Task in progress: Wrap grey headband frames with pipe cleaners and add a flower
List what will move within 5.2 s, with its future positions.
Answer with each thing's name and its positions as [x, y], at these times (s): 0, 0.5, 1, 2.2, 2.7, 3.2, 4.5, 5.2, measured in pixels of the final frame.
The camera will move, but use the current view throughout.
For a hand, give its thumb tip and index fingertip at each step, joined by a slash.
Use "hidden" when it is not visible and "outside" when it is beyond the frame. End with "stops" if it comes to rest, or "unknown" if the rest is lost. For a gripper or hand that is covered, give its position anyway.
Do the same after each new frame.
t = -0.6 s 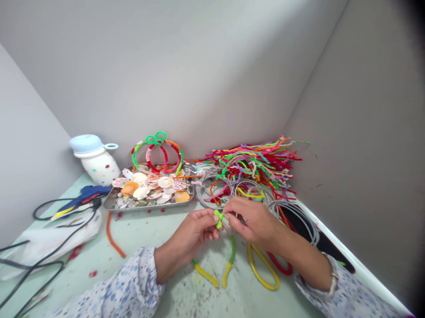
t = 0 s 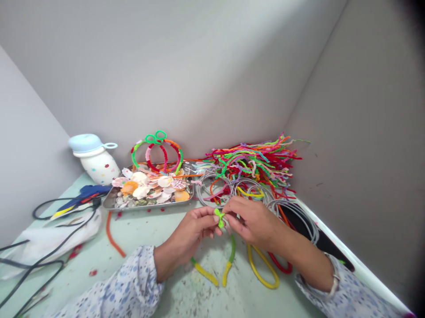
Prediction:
left hand: [221, 221]/[222, 220] [223, 220]/[222, 223] [223, 221]/[221, 225] [222, 223]/[219, 225] [218, 229]/[221, 229] [218, 220]/[218, 223] [218, 216]/[218, 220] [220, 214]/[219, 223]
right hand: [229, 218]/[225, 219] [229, 219]/[226, 221] [230, 220]/[227, 225] [229, 222]/[228, 227] [225, 224]/[227, 229] [228, 219]/[227, 221] [220, 216]/[220, 220] [222, 219]/[221, 223]

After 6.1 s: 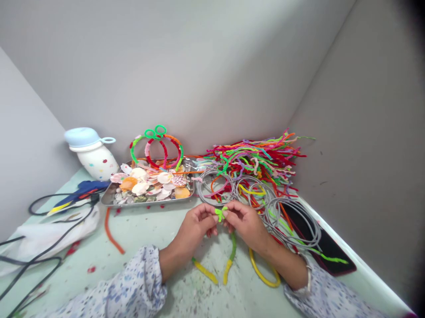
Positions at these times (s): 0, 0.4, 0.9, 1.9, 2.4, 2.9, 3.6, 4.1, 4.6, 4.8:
left hand: [221, 218]/[219, 216] [218, 215]/[217, 212] [220, 215]/[215, 214] [218, 213]/[217, 213] [218, 216]/[216, 219] [217, 221]/[217, 223] [216, 212]/[218, 218] [220, 216]/[219, 225] [221, 214]/[217, 215] [220, 215]/[218, 215]
right hand: [223, 212]/[222, 214] [221, 212]/[220, 217] [221, 212]/[220, 219] [220, 215]/[219, 217] [221, 216]/[220, 219] [223, 220]/[223, 226] [225, 212]/[223, 219] [222, 219]/[224, 225] [222, 212]/[220, 221] [221, 211]/[219, 222]

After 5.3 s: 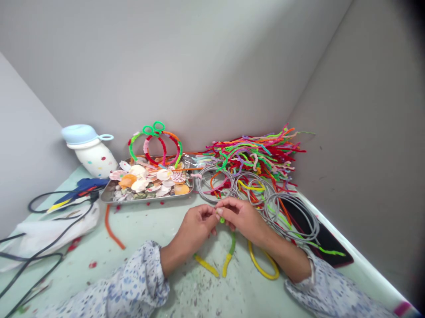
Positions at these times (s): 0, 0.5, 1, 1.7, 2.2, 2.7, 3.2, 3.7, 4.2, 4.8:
green pipe cleaner flower: [221, 218] [220, 212] [217, 208] [217, 208] [218, 208] [218, 211] [218, 212] [218, 212] [218, 215] [219, 207]
left hand: [222, 214]/[221, 220] [220, 211]/[219, 216] [220, 212]/[219, 216] [219, 212]/[219, 215] [219, 210]/[218, 209] [220, 208]/[220, 213] [219, 211]/[221, 215] [218, 212]/[217, 218] [221, 215]/[222, 220] [220, 210]/[220, 206]

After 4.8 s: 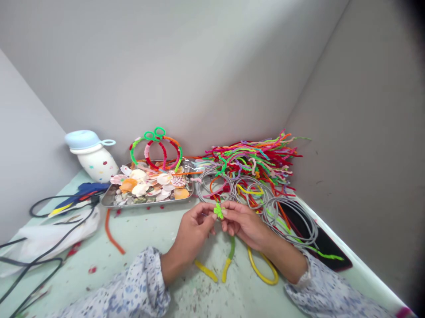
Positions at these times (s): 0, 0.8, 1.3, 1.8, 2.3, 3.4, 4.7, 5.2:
green pipe cleaner flower: [218, 211] [218, 211] [219, 215] [222, 221] [223, 229] [223, 220] [217, 212] [221, 218]
left hand: [219, 215]/[219, 211] [217, 216]/[220, 214] [215, 217]/[221, 221] [225, 220]/[225, 225] [227, 232]/[229, 233] [224, 219]/[225, 227] [219, 214]/[222, 217] [223, 218]/[225, 223]
right hand: [221, 211]/[219, 213] [221, 213]/[219, 211] [222, 213]/[217, 210] [223, 221]/[217, 217] [226, 233]/[219, 229] [223, 219]/[221, 216] [220, 208]/[216, 202] [221, 211]/[220, 212]

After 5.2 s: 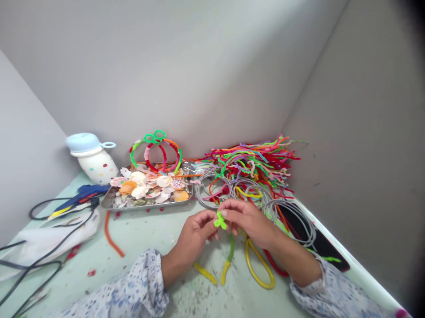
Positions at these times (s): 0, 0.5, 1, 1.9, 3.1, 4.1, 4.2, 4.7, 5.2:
green pipe cleaner flower: [220, 221] [225, 231] [220, 220] [228, 240] [220, 223] [220, 223] [221, 224] [223, 225] [225, 228]
left hand: [222, 221]/[224, 226] [227, 230]/[228, 235] [224, 223]/[224, 225] [231, 240]/[234, 241] [223, 225]/[224, 227] [224, 227]/[226, 226] [224, 227]/[226, 227] [226, 226]/[227, 228] [229, 230]/[230, 230]
right hand: [220, 213]/[219, 215] [220, 220]/[219, 225] [222, 225]/[223, 216] [224, 226]/[223, 233] [228, 232]/[226, 228] [228, 229]/[228, 234] [228, 230]/[228, 234] [230, 233]/[222, 222] [229, 233]/[216, 226]

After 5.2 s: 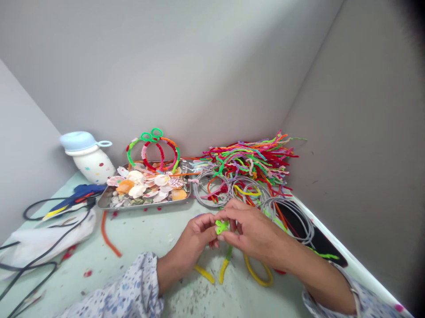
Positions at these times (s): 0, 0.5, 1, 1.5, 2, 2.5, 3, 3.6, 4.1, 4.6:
green pipe cleaner flower: [222, 227] [219, 222] [219, 222] [227, 216] [224, 222] [223, 203] [216, 217] [222, 209] [231, 217] [233, 219]
multicolored wrapped headband with yellow ends: [229, 252] [229, 252] [229, 252] [229, 252] [229, 252] [229, 252] [238, 254] [238, 242] [227, 233] [231, 241]
left hand: [226, 230]/[227, 229] [221, 225]/[222, 226] [222, 220]/[220, 225] [222, 222]/[220, 222] [217, 223]/[222, 225] [195, 204]/[193, 210] [201, 221]/[200, 224] [219, 220]/[217, 215] [222, 227]/[224, 221] [222, 226]/[225, 224]
right hand: [226, 232]/[213, 225] [224, 231]/[214, 217] [221, 219]/[218, 219] [229, 214]/[226, 213] [224, 222]/[220, 220] [227, 206]/[224, 200] [218, 215]/[217, 213] [224, 207]/[222, 203] [233, 214]/[226, 213] [233, 214]/[231, 220]

